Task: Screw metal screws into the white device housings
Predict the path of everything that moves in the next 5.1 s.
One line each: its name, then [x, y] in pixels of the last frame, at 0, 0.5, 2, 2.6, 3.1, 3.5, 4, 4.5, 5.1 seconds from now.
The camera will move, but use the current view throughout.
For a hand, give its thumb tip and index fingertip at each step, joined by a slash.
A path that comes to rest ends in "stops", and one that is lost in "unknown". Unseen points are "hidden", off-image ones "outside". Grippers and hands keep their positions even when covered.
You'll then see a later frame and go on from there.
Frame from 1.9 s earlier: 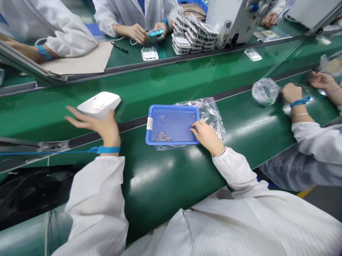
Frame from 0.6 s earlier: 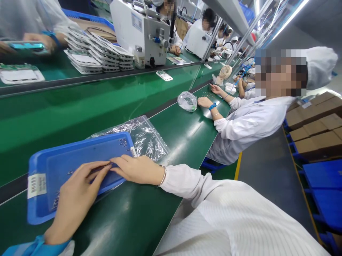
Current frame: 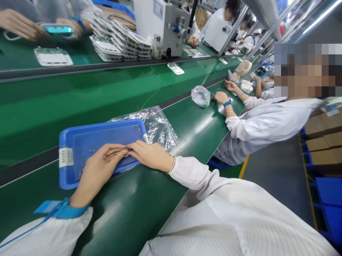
left hand: [129, 150]/[125, 148] [130, 153]/[128, 149] [126, 150]/[125, 147] [127, 151]/[124, 147] [125, 150]/[125, 146] [123, 151]/[122, 146] [121, 151]/[121, 149] [126, 151]/[125, 148] [125, 150]/[124, 152]

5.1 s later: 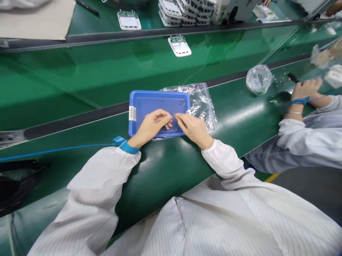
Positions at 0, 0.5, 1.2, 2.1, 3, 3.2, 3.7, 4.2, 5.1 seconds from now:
left hand: [174, 117]/[170, 119] [168, 112]/[168, 117] [169, 116]/[173, 112] [173, 121]/[172, 119] [175, 121]/[169, 121] [174, 120]/[169, 120] [174, 121]/[171, 125] stops
right hand: [178, 120]/[174, 115] [179, 121]/[172, 118] [183, 121]/[185, 117] [174, 122]/[172, 118] [173, 123]/[170, 117] [173, 122]/[171, 116] [172, 125]/[168, 116] [173, 122]/[171, 118] [174, 122]/[171, 117]

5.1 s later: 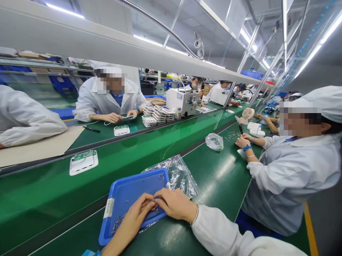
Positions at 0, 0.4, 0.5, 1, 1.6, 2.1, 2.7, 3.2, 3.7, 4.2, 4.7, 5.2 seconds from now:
left hand: [155, 201]/[155, 203] [155, 202]/[155, 199] [154, 201]/[155, 200] [156, 200]/[156, 198] [156, 201]/[155, 202] [151, 200]/[153, 195] [147, 201]/[151, 194] [145, 202]/[152, 196] [148, 200]/[152, 196] [139, 219]/[137, 203] [139, 219]/[144, 211] [137, 221]/[140, 213]
right hand: [157, 201]/[154, 196] [157, 204]/[155, 197] [157, 204]/[156, 198] [159, 199]/[159, 197] [158, 201]/[157, 199] [158, 204]/[157, 200] [160, 210]/[159, 212] [159, 211]/[159, 212] [163, 206]/[160, 208] [163, 213]/[164, 212] [165, 208]/[164, 210] [166, 205]/[160, 206]

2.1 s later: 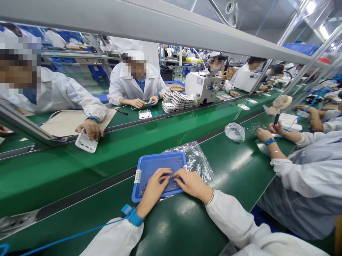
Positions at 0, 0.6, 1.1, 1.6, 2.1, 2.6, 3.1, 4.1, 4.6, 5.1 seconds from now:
left hand: [170, 176]/[172, 173] [166, 177]/[169, 172] [165, 177]/[170, 173] [167, 176]/[171, 174] [160, 190]/[158, 177] [160, 189]/[164, 184] [159, 191]/[160, 184] [175, 180]/[174, 179] [175, 180]/[171, 175] [176, 180]/[174, 174]
right hand: [176, 180]/[174, 177] [177, 186]/[176, 188] [176, 186]/[176, 188] [180, 183]/[177, 184] [180, 189]/[180, 188] [182, 185]/[180, 186] [183, 183]/[177, 183] [175, 183]/[174, 175] [176, 179]/[177, 177] [177, 179]/[178, 176]

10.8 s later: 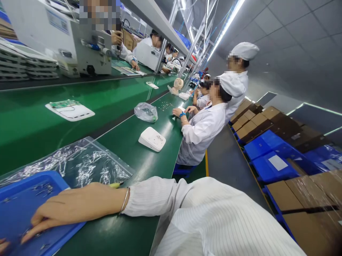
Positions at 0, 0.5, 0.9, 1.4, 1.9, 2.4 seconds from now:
white device housing: [152, 139] [152, 139] [152, 139] [152, 139] [154, 143] outside

